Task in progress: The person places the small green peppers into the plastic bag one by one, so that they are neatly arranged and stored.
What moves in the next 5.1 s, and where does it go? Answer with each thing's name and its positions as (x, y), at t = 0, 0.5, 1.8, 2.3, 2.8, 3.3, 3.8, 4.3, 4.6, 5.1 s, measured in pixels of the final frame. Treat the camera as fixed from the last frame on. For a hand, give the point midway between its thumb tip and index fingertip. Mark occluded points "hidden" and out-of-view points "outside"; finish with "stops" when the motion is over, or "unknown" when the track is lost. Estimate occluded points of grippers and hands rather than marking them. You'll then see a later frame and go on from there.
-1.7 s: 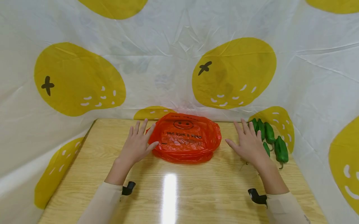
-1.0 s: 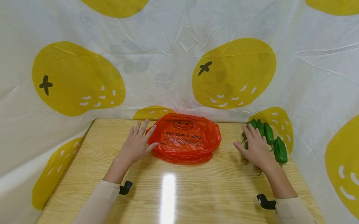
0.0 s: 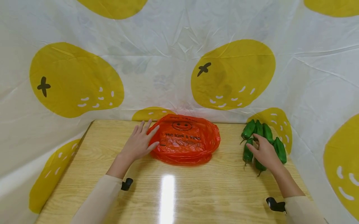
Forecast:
small green pepper: (248, 151) (248, 151) (248, 151) (243, 149) (242, 149) (244, 149) (246, 147) (248, 145) (247, 141) (243, 137)
right hand: (254, 139) (257, 139) (252, 146) (248, 147) (246, 147) (249, 147) (251, 144) (254, 141) (253, 137) (248, 134)

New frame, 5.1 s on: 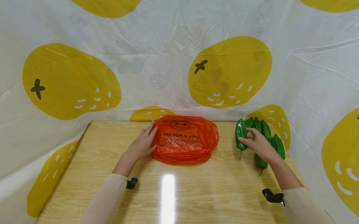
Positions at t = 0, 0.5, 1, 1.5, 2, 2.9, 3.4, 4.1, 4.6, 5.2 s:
small green pepper: (241, 135) (236, 128) (223, 123) (208, 125) (194, 125) (177, 131) (169, 132) (167, 133) stops
right hand: (246, 132) (240, 126) (226, 122) (210, 123) (196, 126) (179, 133) (171, 133) (170, 134) stops

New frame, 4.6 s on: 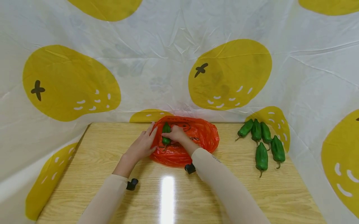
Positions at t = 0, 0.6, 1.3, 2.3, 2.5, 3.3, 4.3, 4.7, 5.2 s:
right hand: (169, 135) (168, 135) (168, 135) (173, 130) (175, 129) (201, 129) (258, 137) (267, 145) (271, 150)

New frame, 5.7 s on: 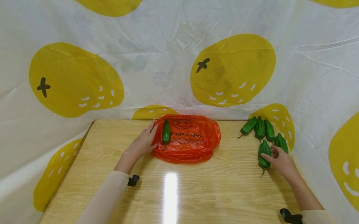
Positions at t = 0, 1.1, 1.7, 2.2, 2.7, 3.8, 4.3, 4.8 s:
small green pepper: (264, 155) (265, 156) (264, 151) (258, 139) (244, 132) (211, 123) (197, 127) (187, 130)
right hand: (273, 150) (273, 152) (272, 147) (265, 137) (251, 129) (214, 121) (199, 125) (190, 129)

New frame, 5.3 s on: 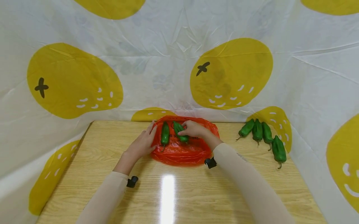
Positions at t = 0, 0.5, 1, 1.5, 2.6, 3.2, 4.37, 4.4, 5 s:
small green pepper: (181, 132) (177, 133) (175, 134) stops
right hand: (183, 131) (180, 134) (178, 134) (177, 134) (178, 133) (184, 132) (214, 132) (216, 132) (259, 136)

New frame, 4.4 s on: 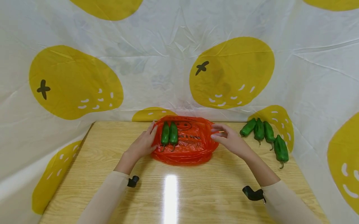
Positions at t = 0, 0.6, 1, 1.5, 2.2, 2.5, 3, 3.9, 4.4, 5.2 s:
small green pepper: (281, 149) (281, 149) (281, 149) (281, 149) (281, 149) (280, 149) (280, 149) (281, 144) (274, 139) (252, 128)
right hand: (215, 132) (259, 136) (279, 137) (289, 140) (290, 146) (290, 146) (288, 148) (291, 144) (281, 138) (258, 127)

